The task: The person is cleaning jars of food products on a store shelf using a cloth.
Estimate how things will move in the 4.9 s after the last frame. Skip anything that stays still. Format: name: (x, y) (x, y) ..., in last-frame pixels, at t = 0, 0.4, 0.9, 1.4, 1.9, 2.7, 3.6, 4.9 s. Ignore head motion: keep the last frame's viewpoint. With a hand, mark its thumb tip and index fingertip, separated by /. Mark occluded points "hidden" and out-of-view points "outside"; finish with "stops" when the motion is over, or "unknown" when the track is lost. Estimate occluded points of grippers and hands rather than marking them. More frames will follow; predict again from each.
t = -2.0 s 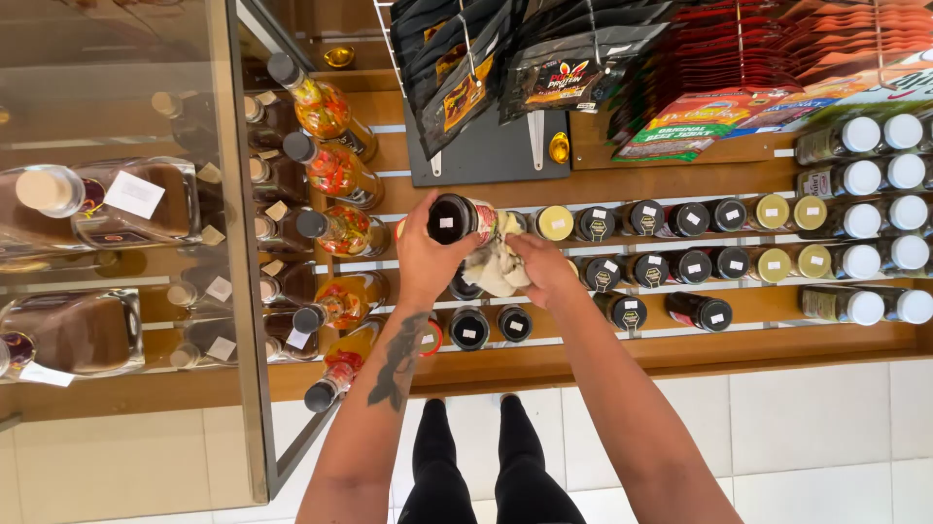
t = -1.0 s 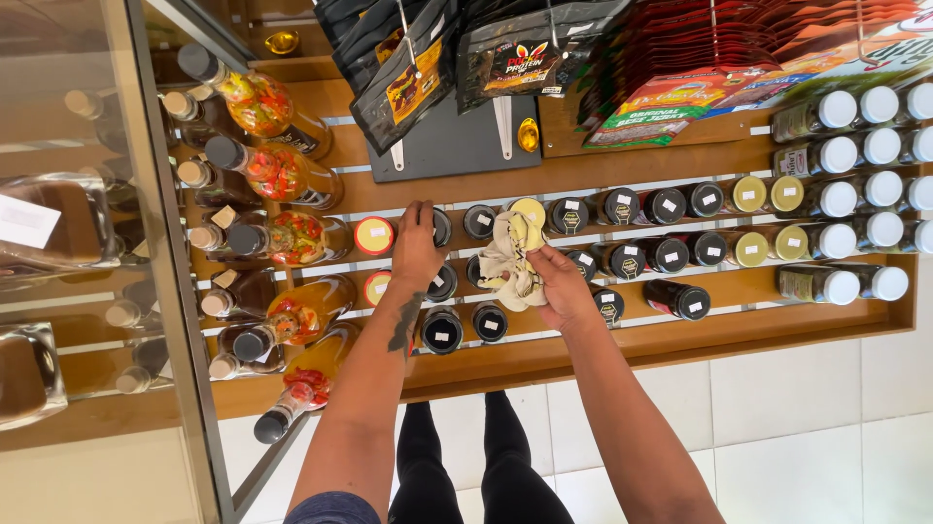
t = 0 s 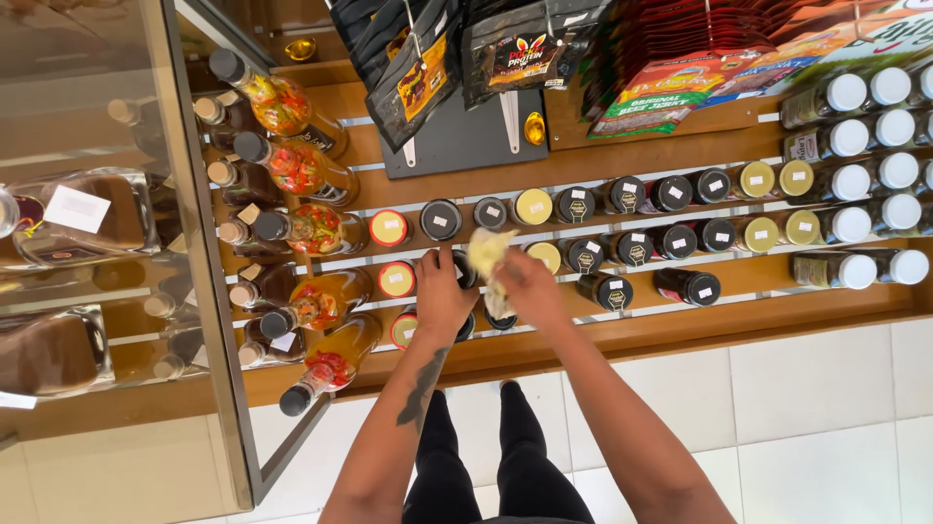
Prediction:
pale yellow cleaning cloth: (490, 262) (484, 254) (496, 266) (502, 271) (505, 279) (475, 308) (450, 275) (452, 296)
wide black-lidded jar: (462, 326) (462, 326) (462, 326) (462, 326) (462, 326) (460, 327) (431, 301) (432, 303)
left hand: (473, 290)/(447, 243) (470, 298)/(436, 258) (467, 281)/(426, 245) (463, 293)/(442, 246) (466, 289)/(435, 246) (470, 343)/(442, 305) (430, 308)/(422, 290) (433, 309)/(426, 289)
right hand: (496, 271)/(493, 260) (497, 248)/(491, 239) (511, 248)/(499, 241) (517, 253)/(508, 250) (514, 263)/(506, 258) (480, 324)/(481, 320) (461, 326)/(449, 307) (439, 323)/(434, 279)

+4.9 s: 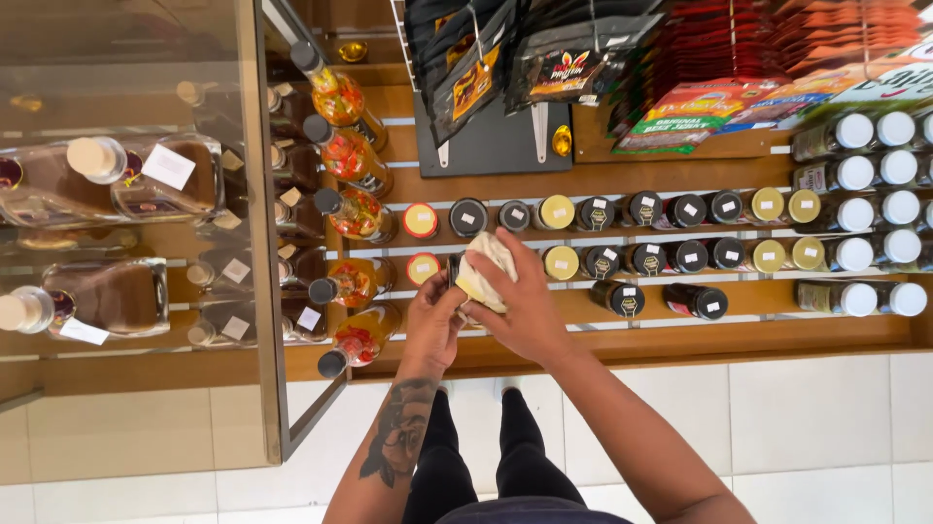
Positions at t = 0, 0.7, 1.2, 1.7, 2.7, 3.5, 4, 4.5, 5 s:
pale yellow cleaning cloth: (485, 272) (565, 278) (559, 281) (579, 287) (562, 285) (587, 297) (596, 294) (594, 286) (592, 270)
wide black-lidded jar: (464, 281) (487, 312) (484, 308) stops
left hand: (460, 290)/(454, 273) (499, 331)/(473, 289) (491, 334)/(472, 291) (502, 332)/(482, 290) (537, 323)/(515, 286) (528, 321)/(523, 284) (522, 318)/(515, 284) (529, 284)/(513, 250) (516, 275)/(507, 242)
right hand: (470, 298)/(472, 254) (579, 263)/(567, 256) (569, 271)/(565, 261) (602, 267)/(581, 261) (558, 282)/(560, 262) (597, 287)/(589, 277) (603, 286)/(597, 276) (605, 278)/(599, 266) (595, 270)/(603, 249)

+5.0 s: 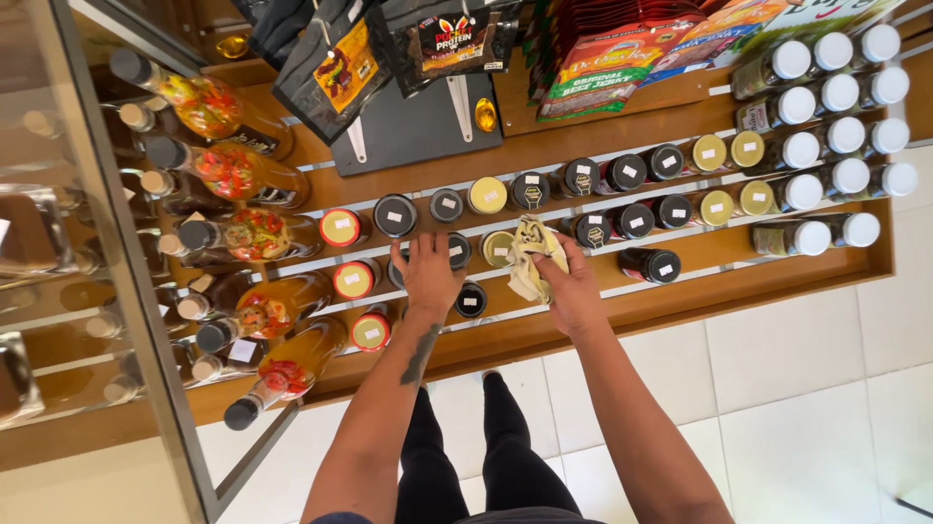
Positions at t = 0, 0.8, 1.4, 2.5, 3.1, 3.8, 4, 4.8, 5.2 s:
pale yellow cleaning cloth: (534, 258) (495, 248) (545, 244) (532, 243) (432, 217) (471, 289) (497, 280) (545, 248) (547, 254)
small black-lidded jar: (455, 252) (428, 249) (457, 254) (451, 262) stops
small black-lidded jar: (446, 205) (446, 205) (446, 205) (447, 205) (417, 226) (422, 202) (433, 208) (438, 211) (433, 216)
left hand: (460, 272)/(444, 239) (437, 269)/(417, 237) (463, 275)/(451, 236) (449, 222)/(436, 179) (441, 244)/(416, 201) (436, 219)/(412, 186) (440, 226)/(424, 185) (439, 233)/(424, 185) (513, 285)/(495, 234)
right hand: (536, 257)/(542, 233) (506, 242)/(492, 224) (560, 238)/(551, 219) (546, 237)/(530, 220) (442, 237)/(425, 212) (479, 281)/(470, 269) (506, 270)/(496, 259) (563, 240)/(542, 229) (549, 252)/(552, 231)

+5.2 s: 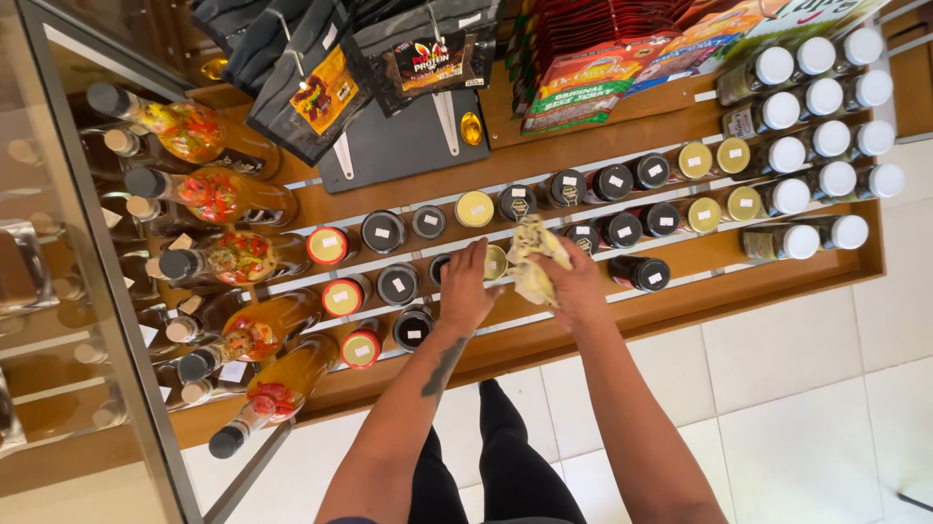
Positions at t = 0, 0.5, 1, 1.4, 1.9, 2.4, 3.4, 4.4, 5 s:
pale yellow cleaning cloth: (535, 259) (494, 265) (515, 276) (490, 298) (540, 250) (552, 253) (548, 246) (485, 222) (503, 246)
gold-lidded jar: (490, 263) (475, 295) (456, 299) (422, 275) (464, 277) (480, 266) stops
gold-lidded jar: (474, 210) (474, 210) (474, 210) (474, 210) (474, 210) (474, 210) (468, 207) (437, 241) (458, 215)
left hand: (502, 291)/(482, 239) (487, 315)/(466, 275) (436, 312)/(416, 280) (416, 290)/(384, 262) (479, 296)/(447, 257) (492, 287)/(471, 245) (488, 229)/(452, 182) (462, 256)/(420, 212) (437, 224)/(412, 201)
right hand: (536, 257)/(539, 235) (497, 285)/(483, 255) (508, 266)/(500, 251) (498, 281)/(479, 274) (558, 234)/(536, 230) (566, 236)/(546, 235) (558, 237)/(546, 223) (485, 225)/(482, 198) (507, 225)/(484, 225)

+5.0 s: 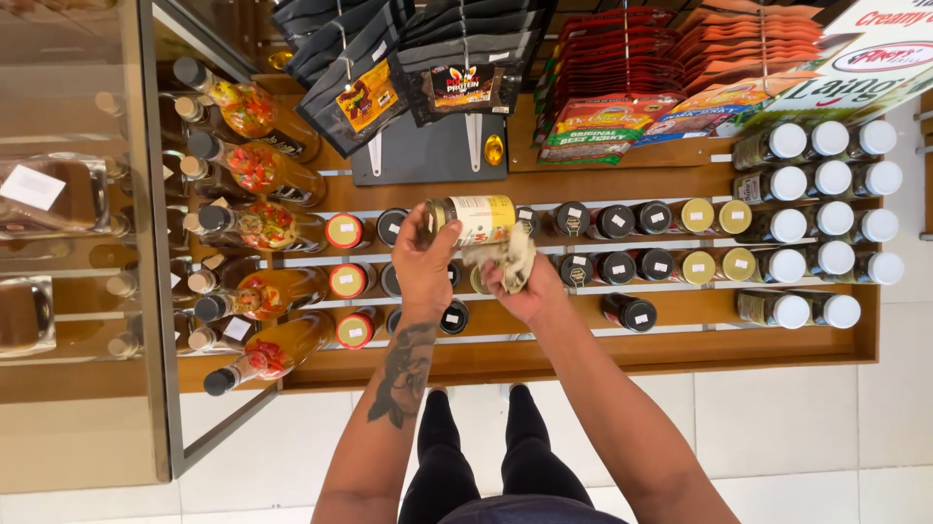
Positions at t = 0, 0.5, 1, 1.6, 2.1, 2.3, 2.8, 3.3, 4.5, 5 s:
pale yellow cleaning cloth: (509, 258) (577, 244) (584, 249) (586, 257) (580, 270) (543, 283) (561, 266) (560, 293) (601, 269) (597, 269)
left hand: (451, 225)/(434, 203) (490, 234)/(476, 199) (493, 240)/(481, 201) (506, 246)/(497, 208) (530, 296)/(520, 253) (532, 293)/(524, 250) (524, 286)/(498, 248) (501, 266)/(489, 241) (522, 293)/(521, 253) (531, 301)/(512, 247)
right hand: (516, 239)/(496, 236) (598, 237)/(577, 227) (607, 241)/(584, 234) (606, 248)/(587, 237) (585, 265)/(587, 249) (544, 304)/(535, 274) (564, 267)/(558, 247) (566, 268)/(546, 264) (616, 258)/(604, 248) (611, 256)/(600, 249)

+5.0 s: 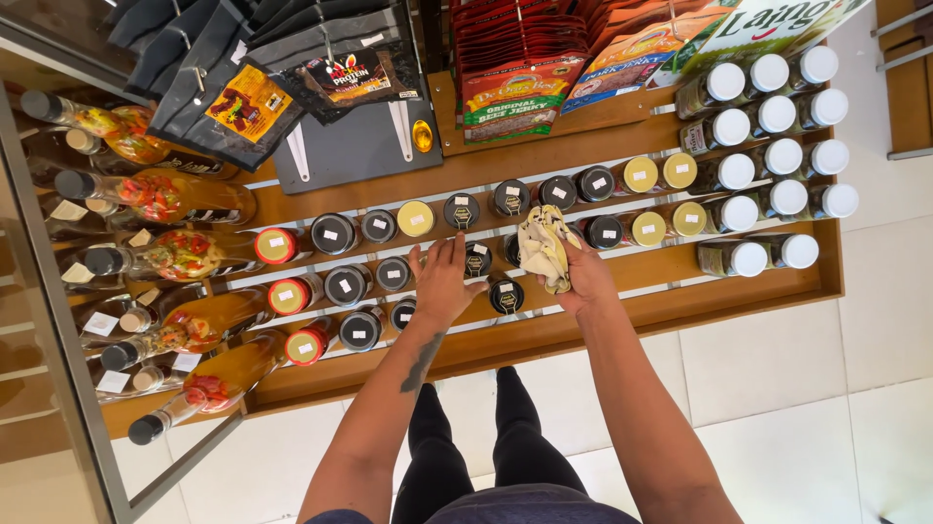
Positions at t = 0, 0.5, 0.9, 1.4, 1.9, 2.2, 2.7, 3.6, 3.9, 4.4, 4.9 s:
pale yellow cleaning cloth: (545, 246) (534, 248) (534, 247) (506, 184) (512, 240) (517, 213) (549, 225) (548, 242) (527, 286) (536, 264) (562, 288)
black jar with gold hexagon logo: (461, 211) (461, 211) (466, 207) (452, 218) (461, 207) (438, 196) (461, 204) stops
left hand: (486, 287)/(459, 235) (477, 228)/(450, 184) (469, 229)/(456, 187) (465, 240)/(441, 191) (439, 221)/(428, 191) (448, 212)/(415, 177) (462, 226)/(454, 181) (450, 217)/(454, 171) (512, 311)/(499, 274) (511, 310)/(493, 276) (532, 270)/(520, 224)
right hand: (557, 232)/(546, 225) (543, 238)/(537, 228) (542, 237)/(538, 227) (497, 195)/(501, 166) (513, 213)/(492, 205) (537, 207)/(512, 197) (570, 216)/(550, 206) (561, 231)/(554, 219) (530, 302)/(525, 270) (535, 283)/(536, 250) (562, 283)/(564, 266)

